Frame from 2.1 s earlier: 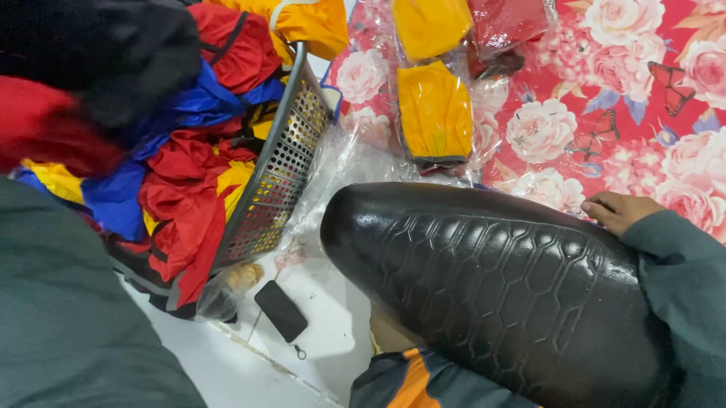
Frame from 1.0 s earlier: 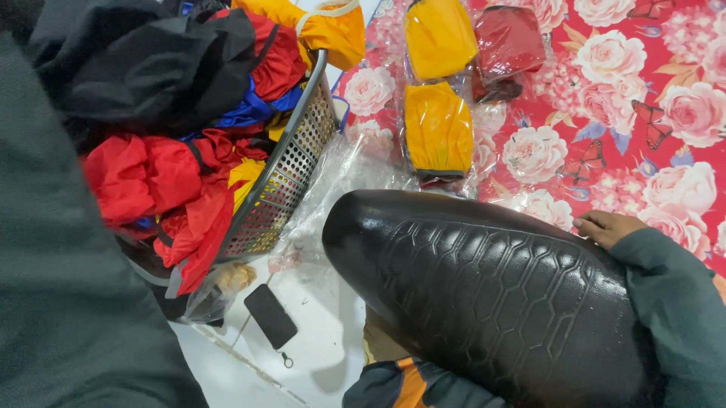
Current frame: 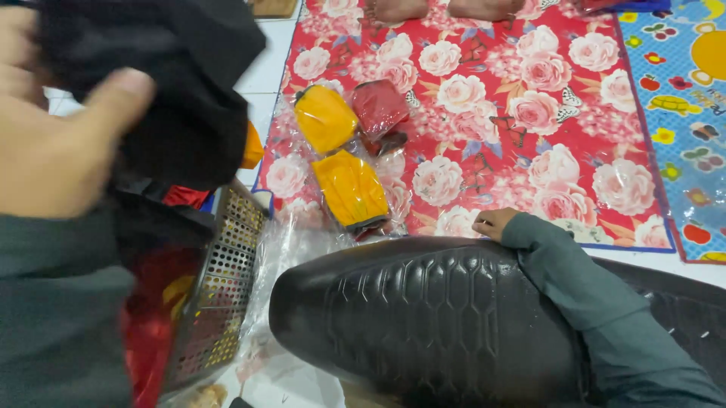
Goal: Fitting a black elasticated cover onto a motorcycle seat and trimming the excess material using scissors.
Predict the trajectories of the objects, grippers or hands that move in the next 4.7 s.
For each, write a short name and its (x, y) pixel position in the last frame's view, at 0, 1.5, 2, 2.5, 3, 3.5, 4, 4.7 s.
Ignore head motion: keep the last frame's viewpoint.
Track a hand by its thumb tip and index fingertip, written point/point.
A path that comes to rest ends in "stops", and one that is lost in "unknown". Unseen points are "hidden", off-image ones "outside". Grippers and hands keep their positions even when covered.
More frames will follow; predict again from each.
black elasticated seat cover: (165, 85) (475, 254) (491, 235) (481, 226) (459, 236) (449, 229) (459, 218) (461, 215)
left hand: (122, 73)/(107, 35) (468, 229)/(460, 227) (443, 212)/(436, 210) (441, 218)/(431, 214) (471, 229)/(466, 224) (460, 222)/(466, 207) (473, 235)/(470, 223) (471, 232)/(468, 223)
right hand: (475, 226)/(475, 225) (496, 222)/(496, 217) (558, 182)/(551, 181) (624, 159)/(621, 155) (511, 201)/(507, 189) (475, 230)/(476, 226) (481, 227)/(480, 224) (486, 224)/(486, 224)

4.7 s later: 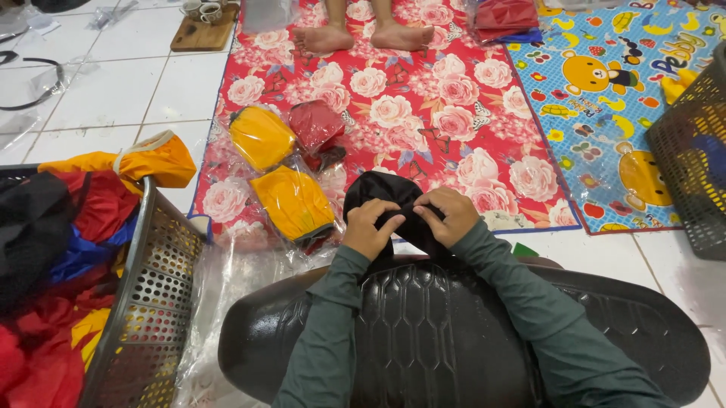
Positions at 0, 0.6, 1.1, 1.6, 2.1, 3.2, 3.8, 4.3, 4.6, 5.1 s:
black elasticated seat cover: (392, 202) (371, 187) (415, 208) (397, 199) (392, 214) (395, 235) (392, 235) (403, 231) (411, 235) (404, 221)
left hand: (404, 216)/(400, 209) (323, 193)/(335, 182) (378, 238)/(370, 222) (322, 190)/(304, 197) (284, 191)/(293, 203) (380, 217)/(378, 209) (374, 203)/(367, 200) (415, 227)/(409, 224) (410, 220)/(408, 217) (412, 222)/(400, 210)
right hand: (416, 207)/(416, 207) (424, 197)/(424, 194) (460, 174)/(462, 169) (481, 156)/(488, 178) (484, 159)/(491, 177) (412, 221)/(406, 196) (405, 227)/(404, 223) (405, 229)/(406, 225) (407, 218)/(405, 215) (412, 218)/(408, 210)

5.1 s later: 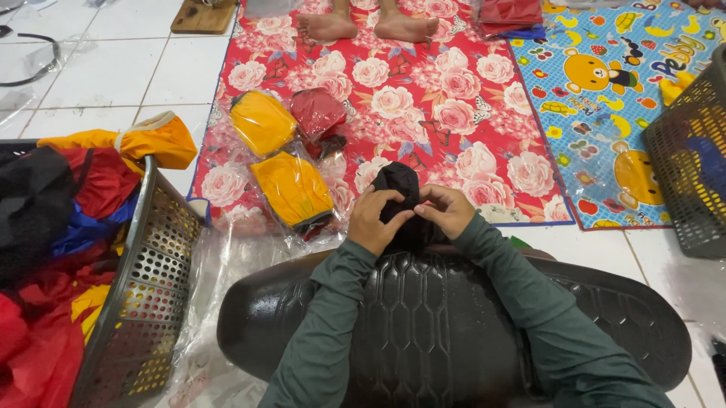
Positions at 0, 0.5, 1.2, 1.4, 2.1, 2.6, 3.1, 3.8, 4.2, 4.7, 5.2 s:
black elasticated seat cover: (405, 210) (403, 207) (401, 209) (402, 211) (401, 213) (401, 215) (405, 227) (399, 234) (387, 223) (404, 231) (390, 232)
left hand: (413, 212)/(401, 199) (403, 204)/(394, 199) (397, 197)/(394, 190) (399, 198)/(397, 190) (403, 201)/(399, 192) (399, 199)/(396, 193) (401, 202)/(398, 200) (381, 196)/(382, 195) (316, 178)/(325, 182) (407, 215)/(403, 200) (383, 195)/(377, 201)
right hand: (413, 208)/(409, 200) (413, 206)/(411, 194) (412, 209)/(402, 192) (413, 211)/(402, 195) (411, 208)/(408, 203) (411, 208)/(408, 197) (404, 214)/(400, 205) (399, 224)/(396, 219) (404, 218)/(400, 211) (403, 216)/(399, 209) (401, 218)/(396, 216)

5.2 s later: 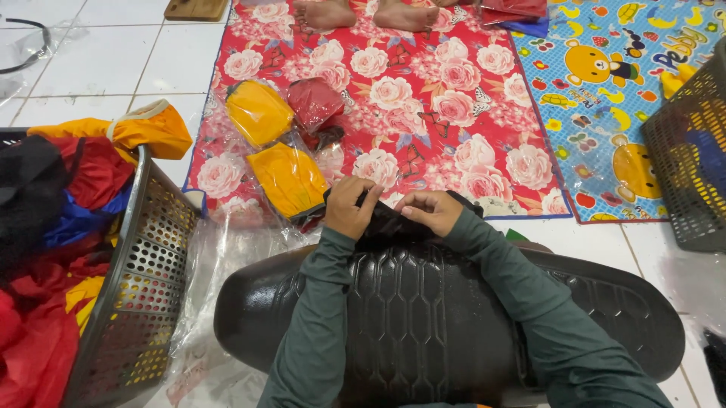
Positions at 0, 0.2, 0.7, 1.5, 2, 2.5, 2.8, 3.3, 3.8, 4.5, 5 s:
black elasticated seat cover: (388, 224) (384, 223) (370, 205) (370, 205) (319, 187) (287, 221) (305, 235) (305, 207) (320, 205) (368, 149) (326, 162)
left hand: (382, 187)/(375, 193) (370, 179)/(365, 184) (347, 133)/(338, 135) (278, 136)/(242, 143) (162, 138)/(145, 149) (269, 177)/(243, 169) (314, 199)/(294, 194) (283, 155)/(230, 154) (233, 141)/(191, 138) (243, 181)/(217, 181) (217, 181)/(161, 145)
right hand: (400, 210)/(394, 209) (399, 221)/(394, 213) (415, 208)/(414, 200) (497, 185)/(485, 179) (518, 217)/(548, 219) (360, 211)/(355, 180) (309, 225)/(301, 201) (374, 211)/(369, 214) (447, 220)/(450, 217) (474, 136)/(492, 145) (473, 189)/(484, 177)

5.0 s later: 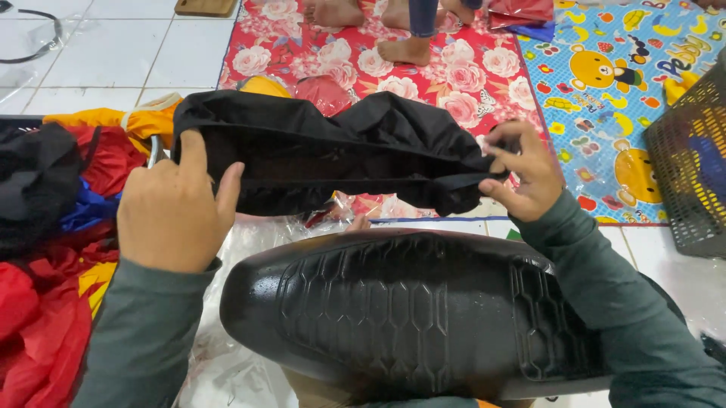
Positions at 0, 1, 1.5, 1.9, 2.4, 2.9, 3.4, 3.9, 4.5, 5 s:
black elasticated seat cover: (340, 153) (331, 260) (340, 265) (349, 262) (361, 268) (376, 256) (389, 274) (408, 277) (427, 243) (437, 256)
right hand: (481, 183)/(491, 172) (441, 232)/(443, 226) (462, 232)/(458, 228) (473, 234)/(483, 238) (501, 237)/(499, 235) (520, 214)/(525, 209) (597, 213)/(598, 197) (647, 229)/(646, 222) (648, 275)/(664, 271) (671, 277)/(669, 271)

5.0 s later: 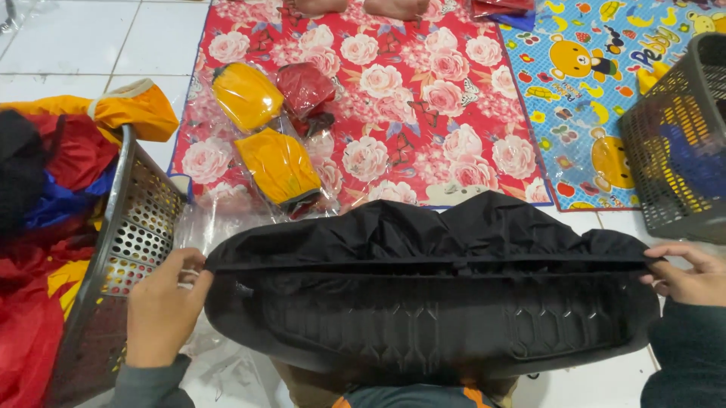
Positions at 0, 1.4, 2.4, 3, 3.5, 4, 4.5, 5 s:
black elasticated seat cover: (425, 244) (415, 259) (421, 244) (423, 241) (430, 241) (401, 223) (388, 227) (391, 208)
black motorcycle seat: (437, 317) (437, 317) (437, 317) (437, 317) (454, 307) (436, 302) (425, 303) (409, 292)
left hand: (208, 277)/(203, 263) (230, 315)/(222, 307) (433, 266)/(451, 246) (444, 268)/(445, 262) (436, 219)/(421, 222) (407, 198)/(389, 205) (431, 203)/(417, 206) (430, 193)/(417, 200)
right hand: (646, 259)/(645, 254) (617, 292)/(615, 283) (684, 283)/(673, 294) (633, 331)/(626, 337) (568, 358)/(572, 363) (536, 386)/(547, 390) (519, 354)/(533, 358) (519, 353)/(530, 352)

